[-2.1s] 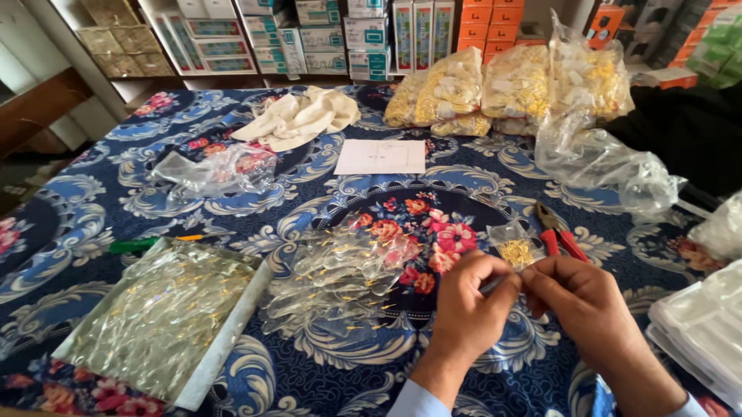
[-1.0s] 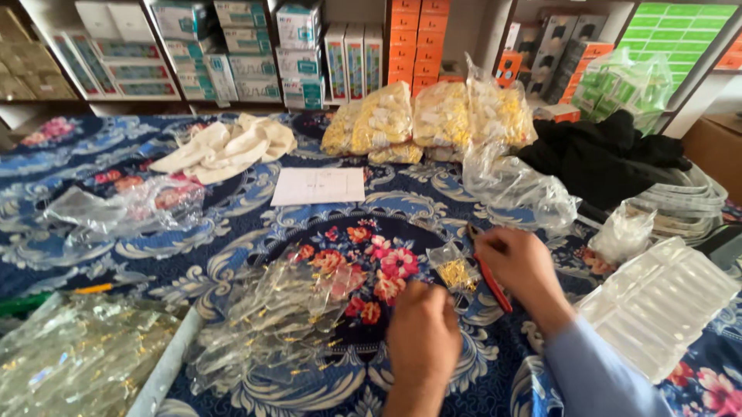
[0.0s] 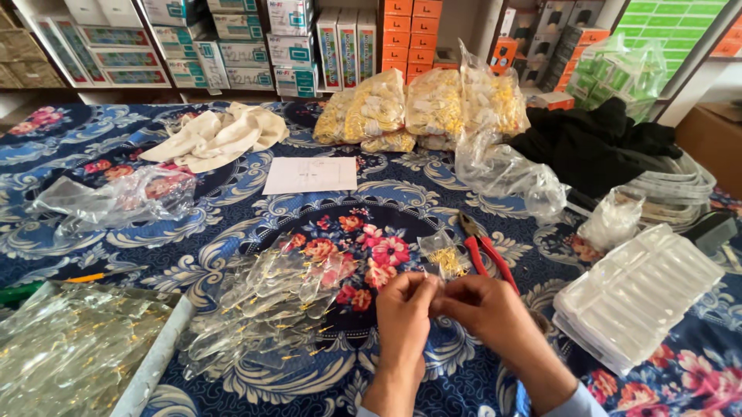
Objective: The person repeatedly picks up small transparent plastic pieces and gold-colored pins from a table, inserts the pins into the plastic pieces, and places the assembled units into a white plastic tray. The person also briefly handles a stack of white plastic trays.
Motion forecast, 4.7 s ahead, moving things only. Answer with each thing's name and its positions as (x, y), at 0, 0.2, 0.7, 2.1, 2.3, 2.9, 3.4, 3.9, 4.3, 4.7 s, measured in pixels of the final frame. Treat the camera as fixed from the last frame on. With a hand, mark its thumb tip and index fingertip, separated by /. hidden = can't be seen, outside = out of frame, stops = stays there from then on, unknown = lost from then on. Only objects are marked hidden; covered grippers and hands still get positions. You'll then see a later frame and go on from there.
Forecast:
clear plastic teardrop piece: (431, 290) (427, 274) (430, 282) (445, 286) (443, 283) (447, 282) (458, 278) (459, 280) stops
small gold pin: hidden hidden hidden (481, 282) (476, 287) (465, 278) (475, 271) (475, 273) stops
left hand: (433, 276)/(437, 279) (419, 266)/(423, 269) (429, 273)/(432, 276) (464, 294)/(447, 272) (461, 285)/(443, 268) (451, 274)/(439, 262) (462, 270)/(465, 270) (471, 276)/(473, 274) (472, 284)/(474, 278) (481, 285)/(478, 283)
right hand: (444, 302)/(445, 299) (484, 267)/(487, 256) (475, 271)/(482, 265) (486, 296)/(493, 291) (484, 296)/(485, 294) (477, 280)/(474, 277) (484, 276)/(487, 264) (482, 277)/(486, 265) (487, 269)/(482, 271) (490, 273)/(486, 277)

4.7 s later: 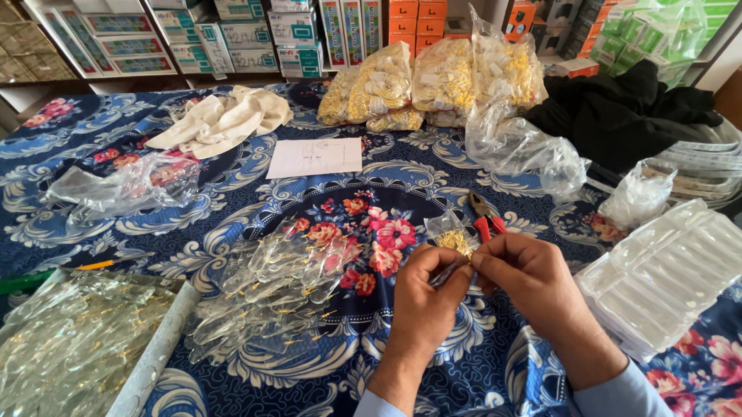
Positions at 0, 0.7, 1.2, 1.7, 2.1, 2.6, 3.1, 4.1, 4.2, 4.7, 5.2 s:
white plastic compartment tray: (661, 270) (661, 270) (661, 270) (661, 270) (661, 270) (661, 270) (661, 270) (661, 270) (739, 280) outside outside
clear plastic teardrop piece: (450, 271) (445, 279) (416, 272) (226, 264) hidden hidden hidden hidden hidden hidden hidden
left hand: (468, 270)/(465, 268) (465, 279)/(460, 280) (431, 269)/(430, 266) (258, 255)/(254, 255) (274, 241)/(262, 237) (672, 335)/(634, 307) (604, 297)/(568, 283) (611, 298)/(578, 286) (610, 301)/(576, 287) (598, 277)/(576, 286) (610, 280)/(584, 271)
right hand: (479, 259)/(476, 262) (480, 270)/(474, 272) (468, 270)/(461, 272) (494, 253)/(488, 257) (504, 251)/(502, 256) outside (733, 232)/outside (731, 214)/(738, 209) (732, 215)/(737, 209) outside (731, 207)/(729, 211)

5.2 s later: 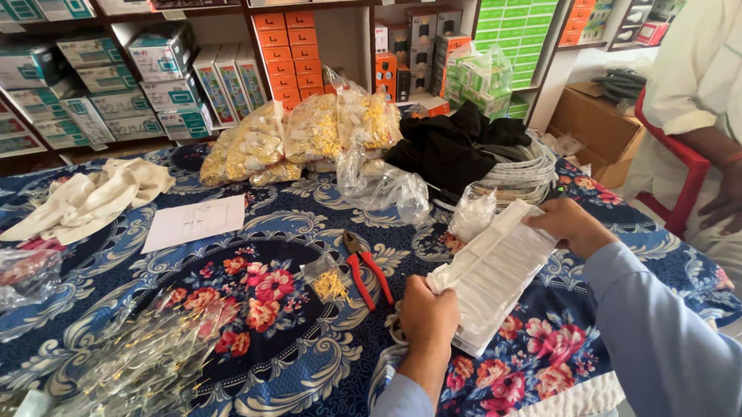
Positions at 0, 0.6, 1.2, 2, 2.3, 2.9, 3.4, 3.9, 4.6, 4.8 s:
white plastic compartment tray: (493, 265) (500, 253) (348, 255) (258, 240) (287, 259) (275, 244) (291, 244) (237, 246) (433, 247) (553, 255)
left hand: (448, 288)/(431, 283) (439, 275)/(435, 270) (275, 290)/(277, 284) (257, 309)/(255, 303) (287, 317)/(280, 311) (258, 301)/(250, 281) (259, 297)/(260, 273) (181, 284)/(207, 258) (306, 327)/(315, 319) (297, 324)/(306, 322)
right hand: (512, 215)/(516, 217) (524, 201)/(529, 199) (383, 197)/(388, 187) (274, 201)/(277, 191) (293, 201)/(290, 188) (297, 211)/(294, 184) (300, 204)/(315, 166) (321, 201)/(343, 185) (439, 268)/(430, 260) (550, 276)/(542, 267)

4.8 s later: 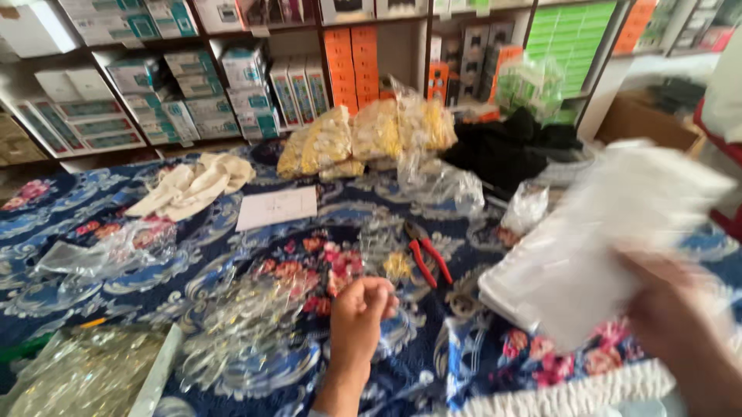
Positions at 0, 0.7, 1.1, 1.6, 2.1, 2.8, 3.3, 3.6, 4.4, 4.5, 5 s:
clear plastic teardrop piece: hidden hidden hidden (362, 284) (362, 284) (370, 292) (373, 296) (370, 298) (383, 290) stops
small gold pin: hidden hidden hidden hidden hidden (382, 295) (382, 293) (377, 295) (386, 279) stops
left hand: (386, 286)/(391, 286) (363, 295)/(362, 292) (367, 295)/(368, 289) (369, 301)/(371, 291) (369, 306)/(371, 296) (373, 284)/(365, 277) (375, 286)/(369, 279) (371, 288)/(368, 282) (379, 288)/(387, 285) stops
right hand: (607, 257)/(599, 251) (649, 327)/(654, 313) (413, 279)/(416, 274) (412, 273)/(419, 279) (408, 279)/(417, 278) (392, 295)/(389, 303) (397, 287)/(389, 291) (385, 299)/(381, 291) (392, 281)/(393, 275) stops

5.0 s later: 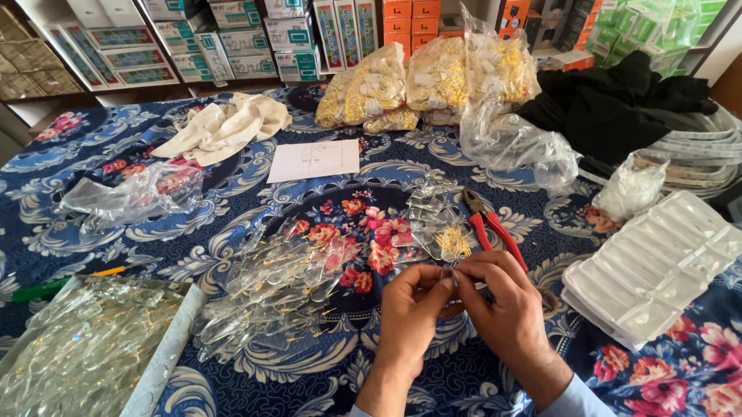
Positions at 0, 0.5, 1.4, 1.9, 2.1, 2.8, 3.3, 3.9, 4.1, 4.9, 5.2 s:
clear plastic teardrop piece: (442, 279) (441, 280) (432, 288) (434, 289) (431, 290) (434, 287) (402, 278) (278, 226) hidden hidden hidden
left hand: (446, 281)/(452, 277) (448, 281)/(453, 276) (449, 286)/(448, 285) (454, 288)/(450, 289) (452, 288)/(448, 290) (455, 285)/(452, 286) (416, 272)/(414, 270) (340, 233)/(332, 222) (394, 241)/(389, 241) (404, 268)/(404, 266) (417, 272)/(407, 267)
right hand: (460, 276)/(463, 268) (458, 278)/(461, 268) (458, 276)/(455, 279) (462, 281)/(460, 283) (462, 281)/(458, 282) (466, 277)/(461, 279) (454, 276)/(446, 280) (472, 271)/(472, 271) (489, 262)/(490, 260) (464, 258)/(475, 259) (470, 257)/(478, 260)

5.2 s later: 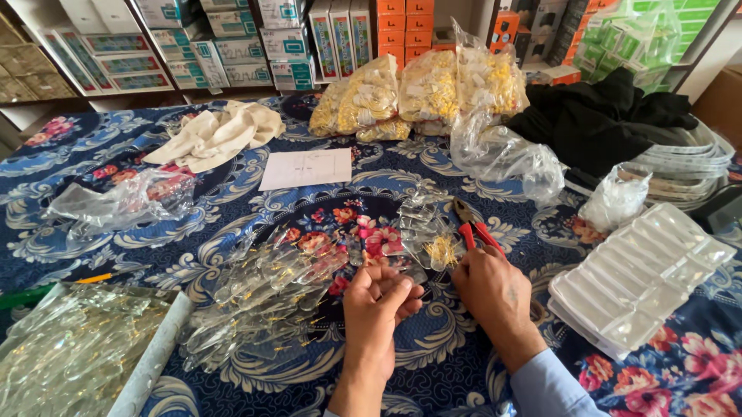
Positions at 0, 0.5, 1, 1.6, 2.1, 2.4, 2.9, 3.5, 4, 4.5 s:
clear plastic teardrop piece: (402, 277) (409, 282) (414, 284) (425, 287) (430, 284) (429, 278) (432, 278) (427, 289) (424, 294) (413, 298)
small gold pin: hidden hidden (438, 285) (440, 278) (448, 270) (448, 265) (445, 269) (447, 277) (448, 279) (442, 283)
left hand: (406, 281)/(396, 275) (428, 281)/(421, 269) (428, 279)/(414, 268) (431, 275)/(415, 265) (428, 273)/(427, 262) (435, 276)/(443, 274) (442, 279)/(447, 275) (439, 285)/(444, 279) (446, 289)/(444, 290) (443, 290)/(440, 293)
right hand: (458, 265)/(467, 268) (473, 264)/(477, 264) (445, 289)/(446, 294) (449, 276)/(445, 276) (460, 272)/(456, 267) (458, 270)/(462, 263) (455, 273)/(458, 266) (458, 272)/(453, 270) (460, 276)/(455, 277) (456, 280)/(449, 284)

